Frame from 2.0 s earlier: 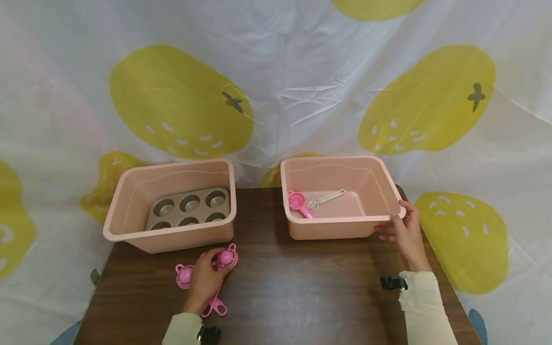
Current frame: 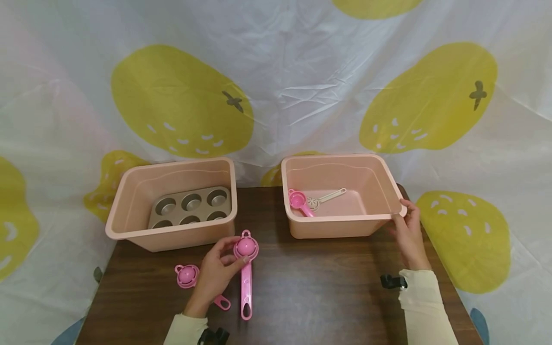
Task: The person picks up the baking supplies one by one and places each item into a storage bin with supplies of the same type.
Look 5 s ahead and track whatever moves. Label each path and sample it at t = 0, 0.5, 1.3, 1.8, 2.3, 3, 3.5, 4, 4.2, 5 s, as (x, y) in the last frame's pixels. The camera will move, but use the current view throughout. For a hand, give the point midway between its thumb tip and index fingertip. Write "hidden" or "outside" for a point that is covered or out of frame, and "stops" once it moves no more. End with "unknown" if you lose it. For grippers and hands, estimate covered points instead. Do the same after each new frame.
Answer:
pink plastic egg separator: (247, 267) (250, 254) (265, 226) (273, 210) (281, 196) (297, 183) (299, 182) (302, 205) stops
left hand: (250, 244) (252, 232) (265, 205) (271, 192) (280, 179) (294, 165) (295, 166) (296, 169) (293, 169) (282, 177)

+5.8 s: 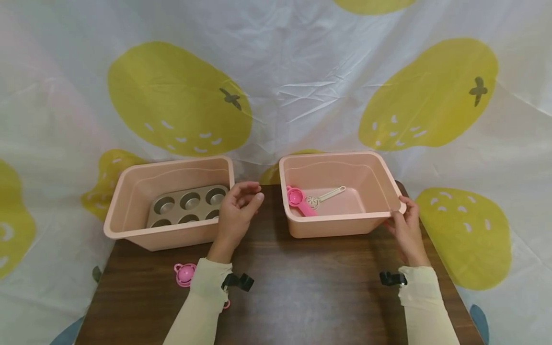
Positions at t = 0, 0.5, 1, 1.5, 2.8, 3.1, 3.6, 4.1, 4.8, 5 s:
pink plastic egg separator: (186, 276) (186, 276) (186, 276) (186, 276) (186, 276) (204, 282) (201, 282) (200, 287) (204, 290) (207, 288)
left hand: (265, 189) (248, 203) (231, 219) (216, 234) (186, 262) (188, 266) (192, 268) (195, 269) (200, 269) (202, 267)

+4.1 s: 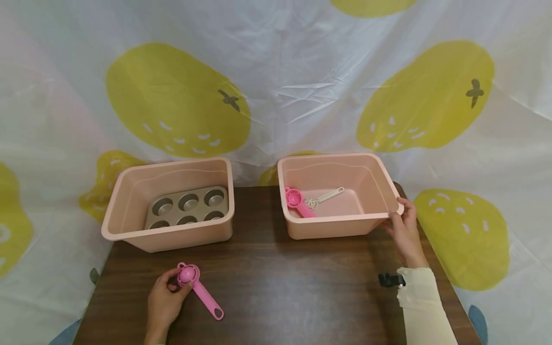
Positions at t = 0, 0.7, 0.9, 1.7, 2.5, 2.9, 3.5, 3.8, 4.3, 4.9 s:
pink plastic egg separator: (198, 287) (202, 291) (206, 288) (209, 288) (225, 282) (236, 277) (248, 263) (255, 255) (266, 235) (277, 204)
left hand: (194, 270) (198, 270) (200, 269) (208, 266) (222, 258) (232, 252) (244, 238) (251, 230) (259, 210) (269, 182)

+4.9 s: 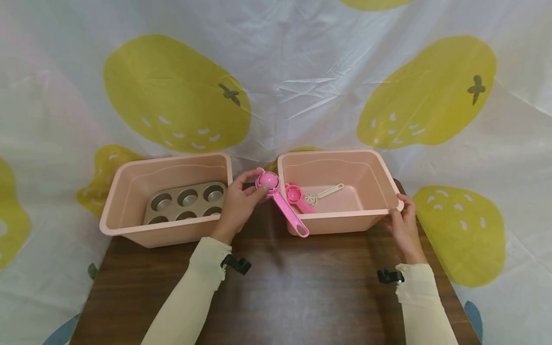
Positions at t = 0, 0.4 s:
pink plastic egg separator: (279, 199) (289, 183)
left hand: (270, 178) (277, 165)

